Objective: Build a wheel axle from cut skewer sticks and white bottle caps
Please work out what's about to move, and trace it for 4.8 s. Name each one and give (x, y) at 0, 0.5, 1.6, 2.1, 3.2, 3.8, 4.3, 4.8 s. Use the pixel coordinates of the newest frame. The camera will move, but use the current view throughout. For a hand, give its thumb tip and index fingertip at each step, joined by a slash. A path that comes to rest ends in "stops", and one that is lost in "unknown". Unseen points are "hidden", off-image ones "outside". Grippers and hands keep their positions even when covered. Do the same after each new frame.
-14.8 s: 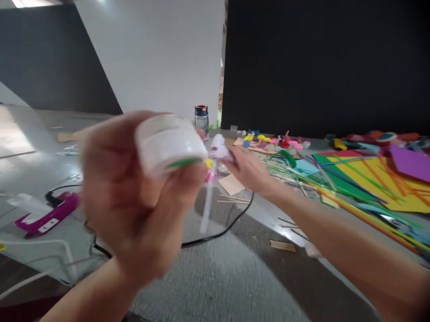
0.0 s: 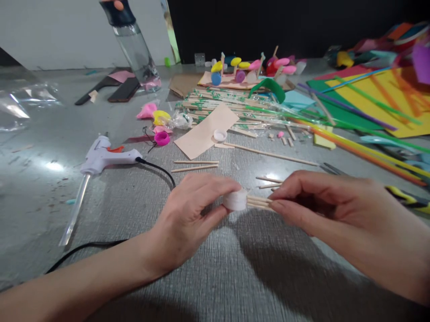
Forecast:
white bottle cap with green print: (235, 200) (235, 201) (229, 202) (245, 221) (231, 199) (230, 198) (226, 199) (226, 200)
bundle of cut skewer sticks: (259, 203) (257, 204) (252, 200) (284, 224) (253, 204) (252, 203) stops
left hand: (226, 202)/(242, 190) (229, 204)/(242, 194) (232, 208)/(236, 198) (219, 205)/(236, 169) (233, 207)/(245, 198) (233, 207)/(240, 196) (227, 207)/(236, 192) (215, 181)/(223, 160)
right hand: (269, 204)/(276, 215) (267, 205)/(276, 220) (302, 192)/(301, 188) (311, 181)/(307, 183) (260, 197)/(267, 205) (261, 202)/(268, 211) (257, 206)/(262, 210) (304, 183)/(293, 184)

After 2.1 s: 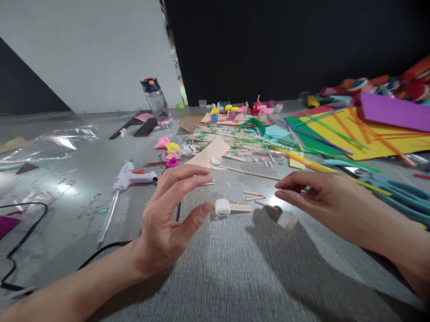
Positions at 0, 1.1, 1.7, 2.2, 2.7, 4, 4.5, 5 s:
white hot glue gun: (130, 177) (130, 177) (130, 177) (130, 177) (130, 177) hidden (226, 123) (287, 124)
left hand: (210, 201)/(216, 181) (226, 213)/(234, 206) (226, 214)/(231, 205) (223, 215)/(228, 202) (209, 190)/(213, 177) unknown
right hand: (274, 191)/(279, 194) (248, 207)/(253, 213) (247, 210)/(252, 217) (246, 214)/(249, 217) (269, 192)/(266, 195) unknown

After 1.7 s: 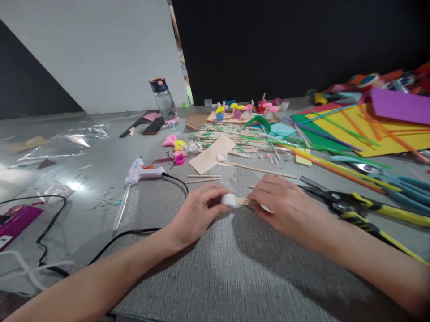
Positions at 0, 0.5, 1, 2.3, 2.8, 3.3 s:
white hot glue gun: (140, 172) (140, 172) (140, 172) hidden (231, 120) (291, 119)
left hand: (231, 207)/(236, 198) (228, 208)/(233, 195) (215, 181)/(220, 170) unknown
right hand: (252, 203)/(257, 209) (250, 207)/(253, 210) (273, 185)/(271, 188) unknown

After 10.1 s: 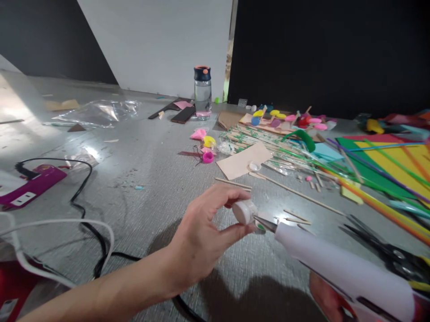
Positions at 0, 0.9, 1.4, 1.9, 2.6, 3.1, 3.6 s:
white hot glue gun: hidden hidden hidden (288, 156) (196, 150) (157, 148) (157, 148)
white bottle cap: (245, 212) (245, 214) (244, 211) (253, 234) (159, 215) (298, 226) (363, 239)
left hand: (254, 223)/(252, 201) (254, 224)/(253, 204) (254, 226)/(249, 201) (266, 257)/(250, 225) (177, 236)/(166, 197) (336, 253)/(285, 203) (300, 230)/(304, 209)

